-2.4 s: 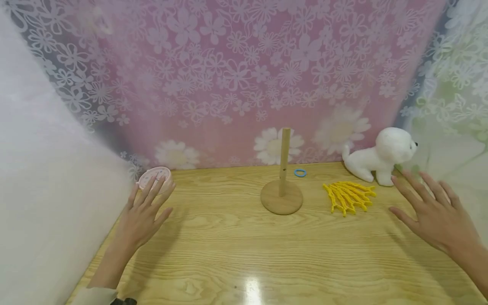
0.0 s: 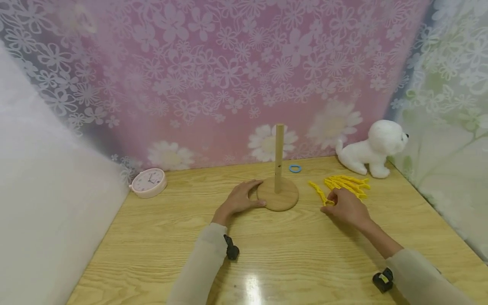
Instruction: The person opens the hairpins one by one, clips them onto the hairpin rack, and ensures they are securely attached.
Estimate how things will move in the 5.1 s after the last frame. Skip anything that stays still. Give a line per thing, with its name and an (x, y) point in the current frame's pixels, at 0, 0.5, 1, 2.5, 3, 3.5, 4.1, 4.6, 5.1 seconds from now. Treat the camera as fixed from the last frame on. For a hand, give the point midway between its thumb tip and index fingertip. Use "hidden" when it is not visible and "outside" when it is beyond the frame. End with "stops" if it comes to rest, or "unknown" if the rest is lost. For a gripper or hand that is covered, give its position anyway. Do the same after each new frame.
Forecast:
yellow hairpin: (319, 193) (318, 192) (311, 186) (282, 188) stops
right hand: (328, 205) (332, 198) (328, 191) (301, 188) (299, 189) (298, 188) (312, 187) (342, 198) (339, 201)

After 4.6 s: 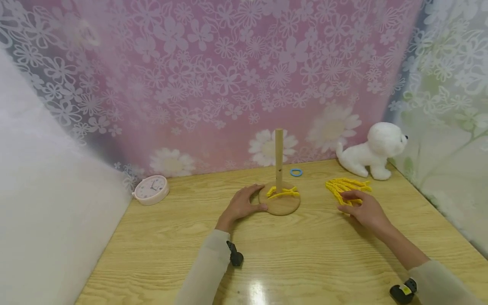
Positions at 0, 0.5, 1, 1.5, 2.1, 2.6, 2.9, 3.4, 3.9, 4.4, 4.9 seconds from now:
yellow hairpin: (336, 195) (328, 198) (325, 200) (326, 198) (323, 212) (322, 212) (320, 211) (315, 206) (313, 206) (311, 192) (300, 185)
right hand: (343, 200) (339, 203) (339, 208) (341, 193) (336, 189) (336, 203) (332, 203) (333, 203) (328, 204) (328, 190) (320, 183)

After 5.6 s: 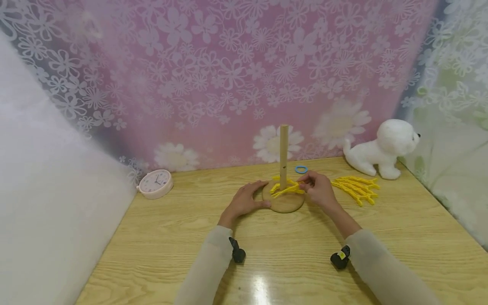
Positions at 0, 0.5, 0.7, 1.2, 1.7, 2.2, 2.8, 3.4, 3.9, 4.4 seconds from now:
yellow hairpin: (348, 191) (348, 191) (348, 191) (348, 191) (348, 191) (348, 191) (344, 191) (335, 198) (333, 194) (319, 182)
right hand: (304, 184) (303, 185) (301, 185) (308, 183) (346, 187) (368, 196) (356, 199) (351, 203) (349, 193) (337, 185)

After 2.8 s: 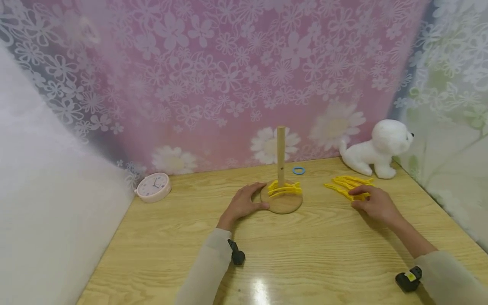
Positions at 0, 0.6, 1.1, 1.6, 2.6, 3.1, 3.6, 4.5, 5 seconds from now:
yellow hairpin: (341, 191) (332, 198) (330, 194) (316, 182) (285, 181) stops
right hand: (353, 199) (347, 202) (346, 192) (334, 185) (301, 180) (298, 180) (300, 180) (342, 181) (366, 191)

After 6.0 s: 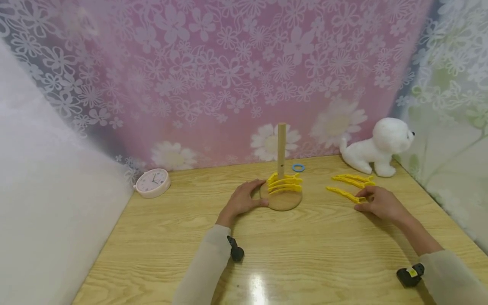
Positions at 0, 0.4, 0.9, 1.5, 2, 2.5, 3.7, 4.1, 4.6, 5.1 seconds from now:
yellow hairpin: (345, 194) (344, 189) (333, 180) (314, 174) (298, 171) (285, 173) stops
right hand: (358, 202) (360, 189) (350, 185) (332, 178) (315, 174) (303, 174) (299, 173) (301, 174) (313, 174) (354, 178)

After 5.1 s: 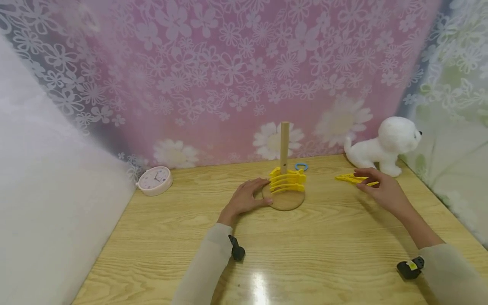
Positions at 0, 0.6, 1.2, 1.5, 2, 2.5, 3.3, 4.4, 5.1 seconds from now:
yellow hairpin: (352, 180) (352, 180) (353, 185) (345, 188) (341, 189) (331, 172) (294, 169) (288, 172) (289, 171)
right hand: (359, 178) (373, 186) (363, 191) (359, 192) (359, 187) (352, 174) (314, 168) (306, 168) (312, 169)

